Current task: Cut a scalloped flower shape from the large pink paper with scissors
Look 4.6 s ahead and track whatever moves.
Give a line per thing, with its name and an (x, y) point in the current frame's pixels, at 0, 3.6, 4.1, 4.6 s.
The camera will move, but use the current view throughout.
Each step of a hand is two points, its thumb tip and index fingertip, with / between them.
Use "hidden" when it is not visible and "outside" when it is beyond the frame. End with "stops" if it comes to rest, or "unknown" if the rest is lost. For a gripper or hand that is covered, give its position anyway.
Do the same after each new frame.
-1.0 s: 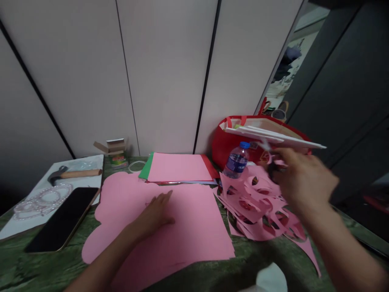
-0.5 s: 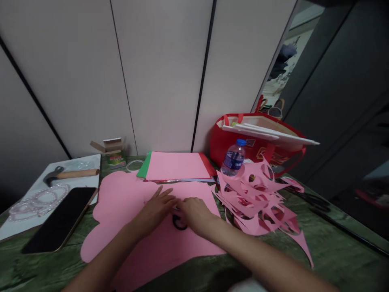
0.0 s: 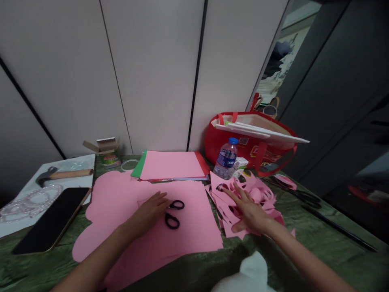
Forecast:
left hand: (164, 209)/(175, 204) (163, 205)/(151, 189) (163, 197)/(158, 181) (164, 211)/(174, 198)

